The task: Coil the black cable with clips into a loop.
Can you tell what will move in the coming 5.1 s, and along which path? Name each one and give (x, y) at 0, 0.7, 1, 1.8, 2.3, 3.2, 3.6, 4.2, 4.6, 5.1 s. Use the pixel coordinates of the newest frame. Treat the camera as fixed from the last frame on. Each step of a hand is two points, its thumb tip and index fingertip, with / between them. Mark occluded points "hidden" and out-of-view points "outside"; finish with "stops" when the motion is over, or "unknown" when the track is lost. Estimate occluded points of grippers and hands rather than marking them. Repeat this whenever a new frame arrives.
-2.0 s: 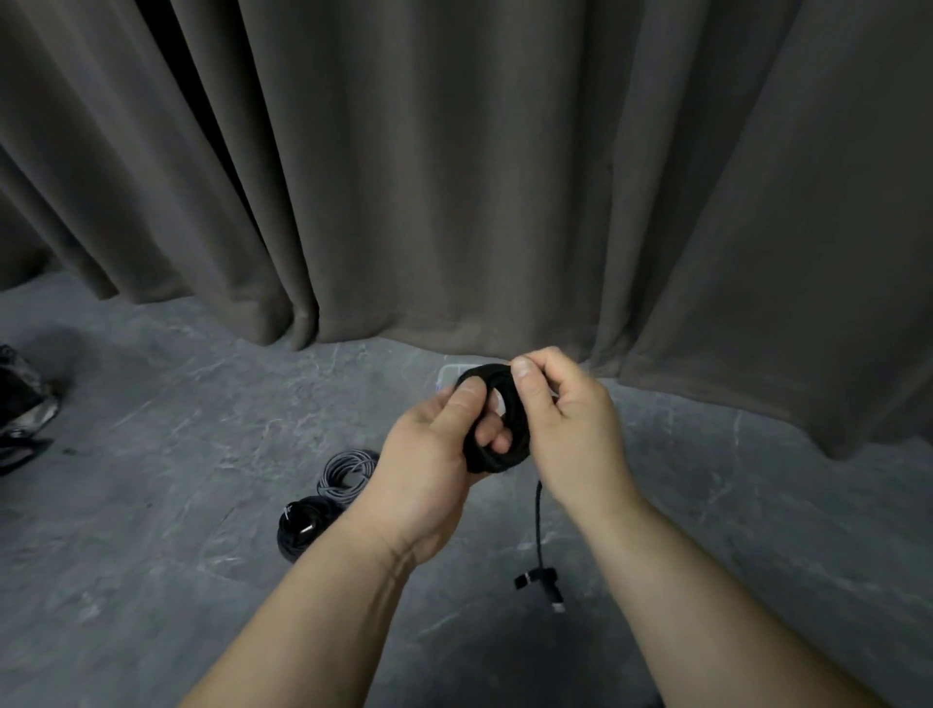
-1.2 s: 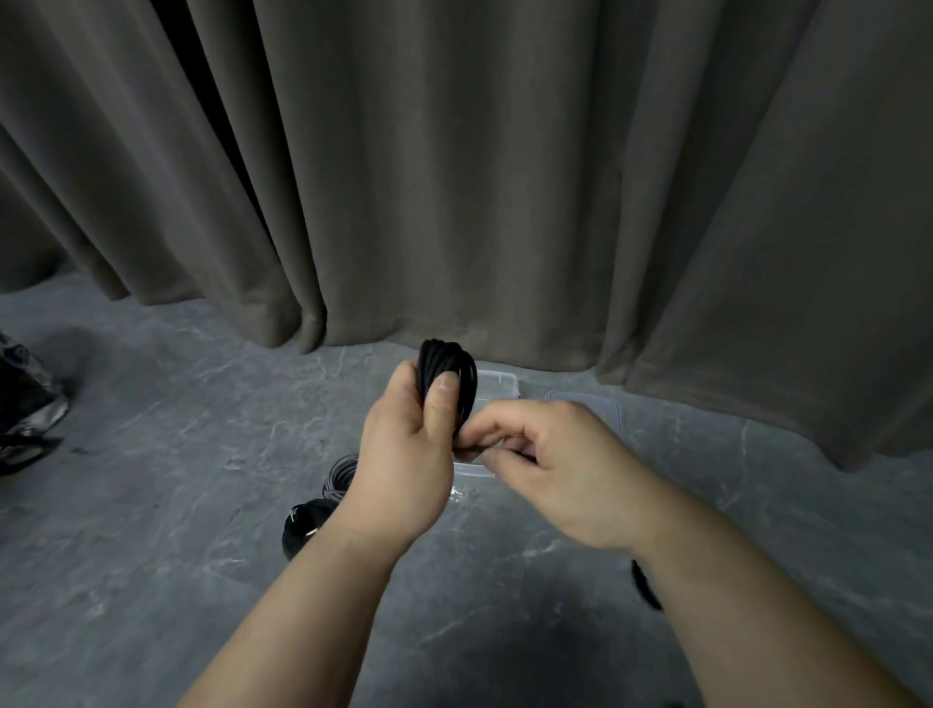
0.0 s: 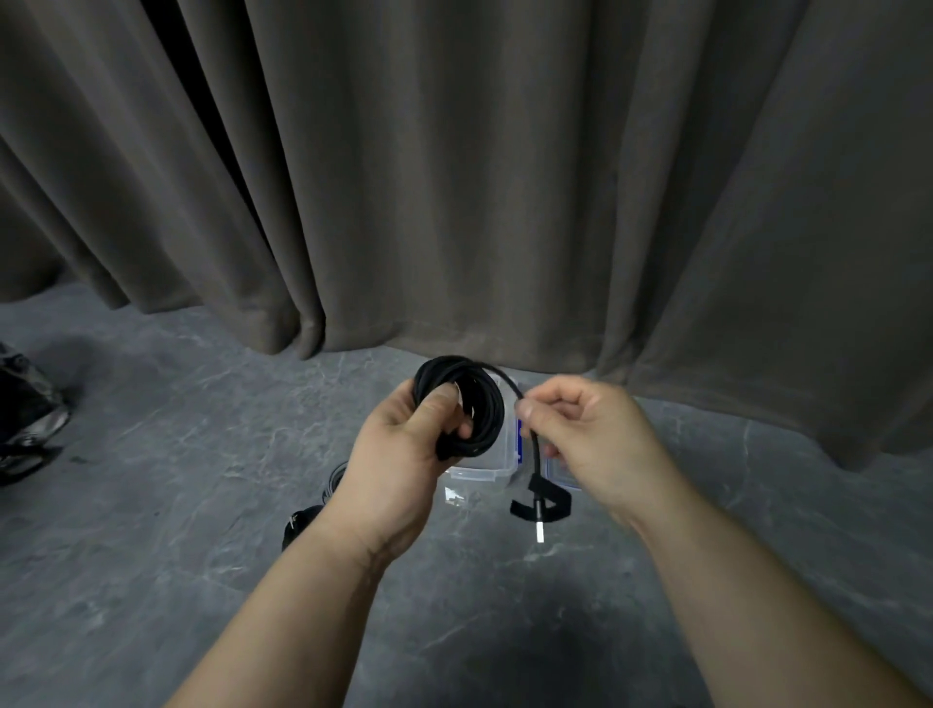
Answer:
black USB cable with strap: (459, 406) (455, 398) (442, 389) (453, 382) (453, 389) (463, 403) (500, 490) (498, 445) (487, 458) (504, 427)
left hand: (453, 387)/(468, 394) (447, 377)/(454, 399) (431, 362)/(434, 387) (439, 363)/(451, 379) (440, 369)/(472, 358) (468, 389)/(484, 377) (518, 453)/(544, 455) (485, 410)/(510, 406) (470, 435)/(468, 402) (504, 417)/(510, 375)
right hand: (513, 407)/(512, 416) (523, 409)/(498, 392) (488, 423)/(483, 383) (472, 417)/(493, 398) (462, 415)/(467, 419) (474, 421)/(473, 429) (490, 407)/(458, 402) (528, 369)/(521, 419) (498, 383)/(488, 405) (531, 361)/(508, 384)

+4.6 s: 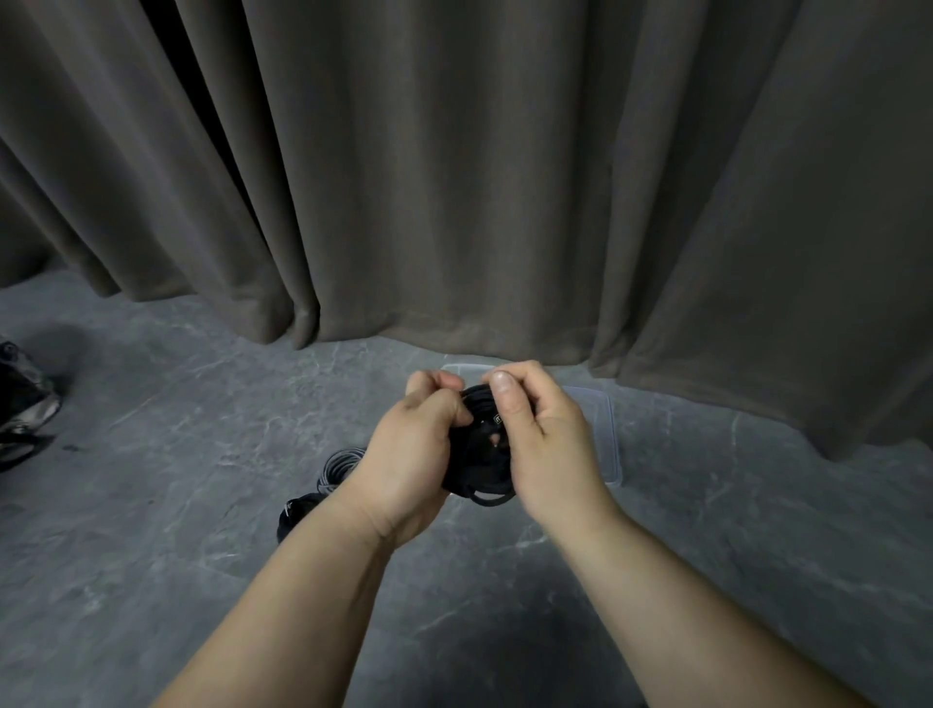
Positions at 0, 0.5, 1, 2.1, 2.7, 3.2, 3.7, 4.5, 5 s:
black USB cable with strap: (480, 444) (497, 414) (488, 431) (504, 418) (491, 422) (491, 402) (482, 413) (489, 424) (493, 427)
left hand: (464, 421)/(462, 389) (497, 404)/(503, 364) (481, 398)/(503, 375) (460, 374)/(449, 390) (393, 332)/(396, 354) (480, 377)/(468, 365) (466, 373)/(458, 360) (465, 376)/(478, 365) (475, 379)/(486, 369)
right hand: (491, 371)/(481, 392) (524, 350)/(501, 372) (493, 400)/(477, 357) (510, 379)/(503, 358) (502, 384)/(482, 369) (506, 366)/(495, 345) (495, 379)/(491, 349) (499, 385)/(495, 359) (485, 409)/(485, 368)

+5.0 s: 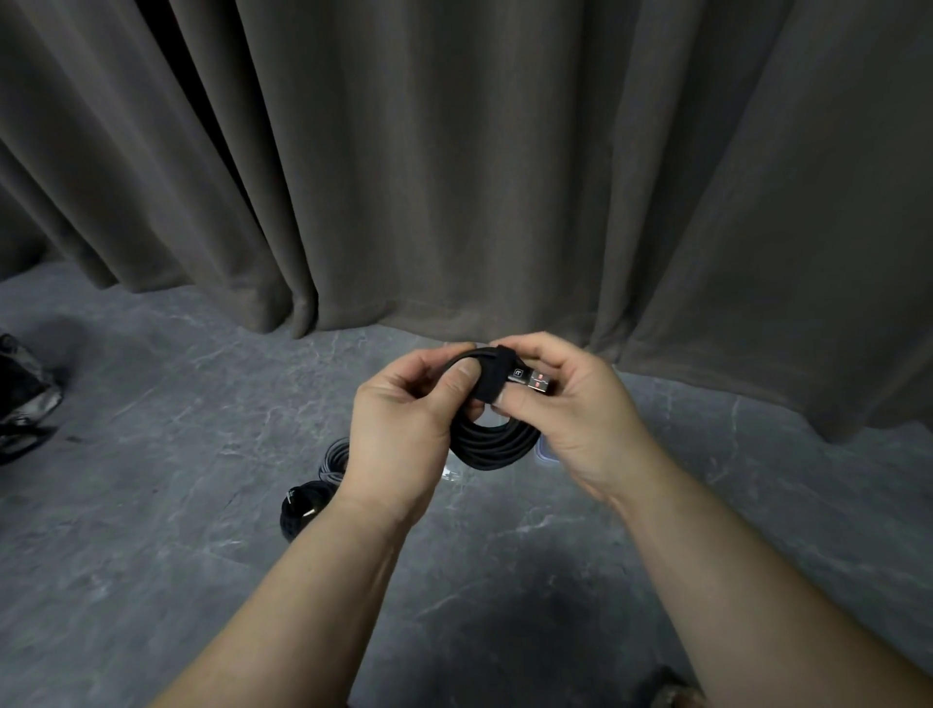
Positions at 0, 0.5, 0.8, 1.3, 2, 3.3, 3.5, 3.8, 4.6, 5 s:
black USB cable with strap: (490, 410) (480, 415) (490, 422) (496, 421) (490, 428) (489, 436) (486, 436) (492, 432) (490, 433) (473, 415)
left hand: (472, 362)/(482, 352) (463, 368)/(471, 356) (478, 376)/(489, 362) (481, 374)/(493, 361) (482, 382)/(494, 369) (482, 385)/(493, 376) (479, 387)/(488, 378) (487, 387)/(496, 373) (478, 388)/(490, 383) (452, 366)/(460, 364)
right hand: (482, 392)/(482, 352) (512, 355)/(509, 351) (539, 334)/(537, 329) (529, 358)/(504, 369) (517, 360)/(510, 352) (520, 372)/(526, 363) (521, 367)/(531, 357) (514, 375)/(501, 387) (501, 388)/(491, 378) (506, 368)/(506, 346)

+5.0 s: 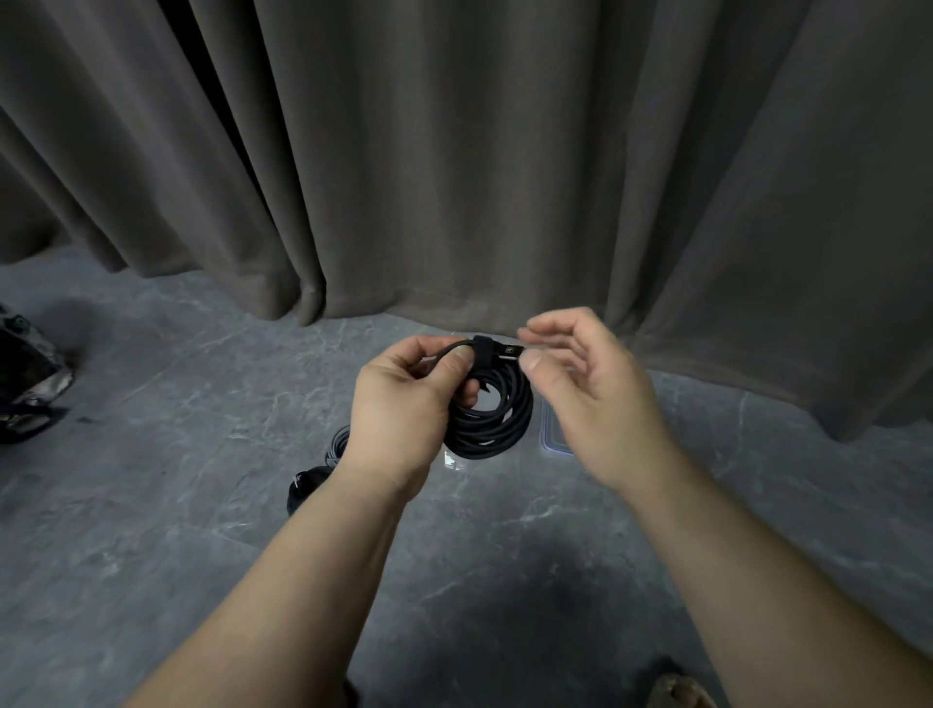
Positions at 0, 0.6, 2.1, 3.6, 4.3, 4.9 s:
black USB cable with strap: (485, 400) (480, 390) (498, 394) (494, 407) (507, 428) (502, 422)
left hand: (465, 351)/(473, 350) (461, 346)/(466, 337) (486, 356)/(494, 333) (492, 376)/(496, 346) (510, 381)/(519, 370) (506, 378)/(513, 365)
right hand: (520, 354)/(520, 332) (500, 381)/(489, 374) (504, 376)/(506, 385) (533, 345)/(534, 357) (523, 324)/(528, 323) (513, 356)/(520, 356)

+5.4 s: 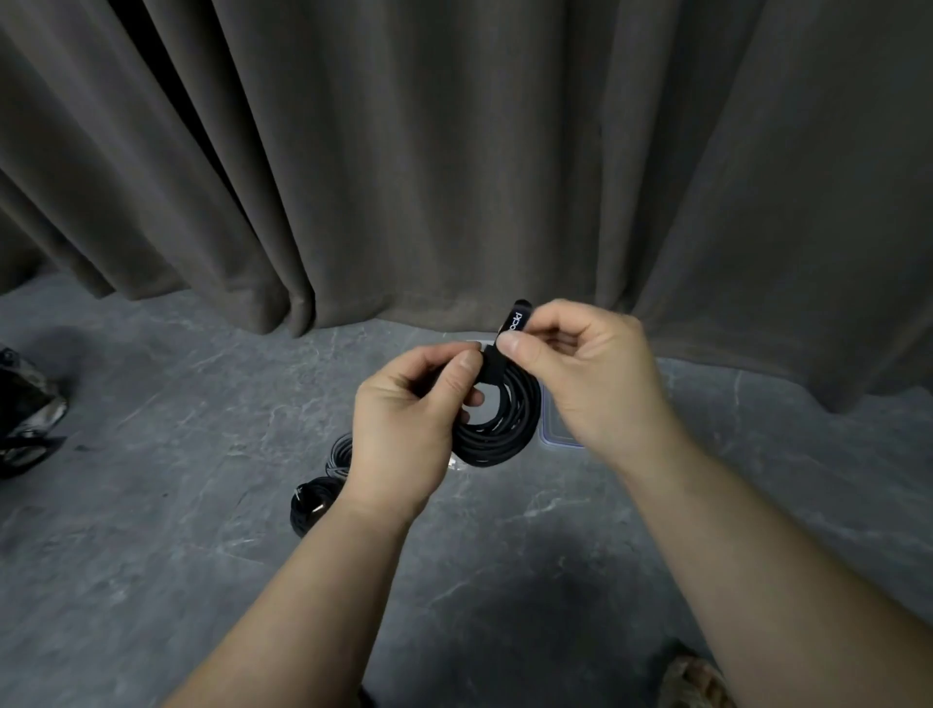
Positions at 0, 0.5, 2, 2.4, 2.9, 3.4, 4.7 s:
black USB cable with strap: (490, 409) (487, 420) (486, 389) (458, 373) (466, 357) (468, 356) (363, 404)
left hand: (469, 354)/(479, 350) (482, 378)/(489, 368) (462, 352)/(461, 340) (434, 350)/(427, 329) (449, 359)/(444, 332) (454, 361)/(437, 324) (338, 410)/(341, 398)
right hand: (497, 337)/(504, 348) (491, 345)/(496, 359) (491, 349)/(488, 337) (470, 374)/(464, 360) (483, 367)/(477, 348) (492, 347)/(518, 270) (381, 415)/(389, 401)

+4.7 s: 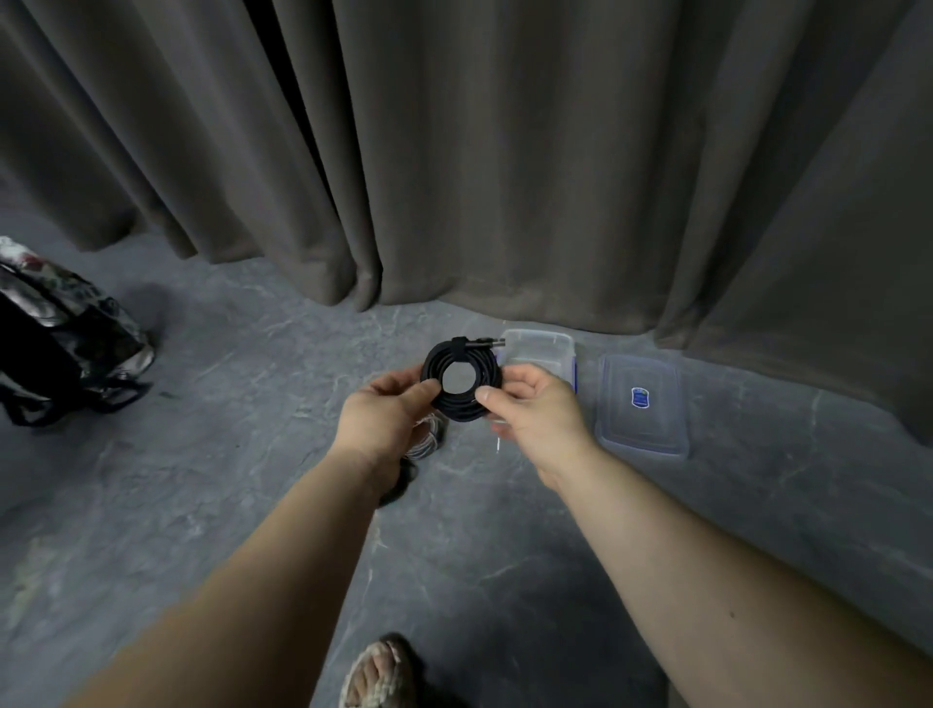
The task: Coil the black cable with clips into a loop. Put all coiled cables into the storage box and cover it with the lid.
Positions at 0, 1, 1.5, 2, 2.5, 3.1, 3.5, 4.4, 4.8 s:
black USB cable with strap: (461, 378) (410, 423) (415, 421) (431, 352) (535, 340) (535, 358) stops
coiled grey cable: (423, 436) (423, 436) (405, 422) (422, 357) (534, 348) (536, 370) (533, 371) (522, 369) (522, 369)
left hand: (436, 381)/(439, 370) (392, 421)/(392, 423) (402, 415)/(396, 425) (418, 346)/(415, 349) (520, 332)/(519, 334) (524, 354)/(515, 348) (525, 354)/(514, 344) (369, 437)/(338, 443) (357, 474)/(347, 483)
right hand: (476, 390)/(487, 377) (419, 426)/(428, 422) (415, 418)/(440, 420) (437, 356)/(443, 351) (541, 347)/(545, 341) (545, 355)/(559, 353) (537, 359)/(552, 351) (388, 429)/(393, 412) (379, 463)/(381, 443)

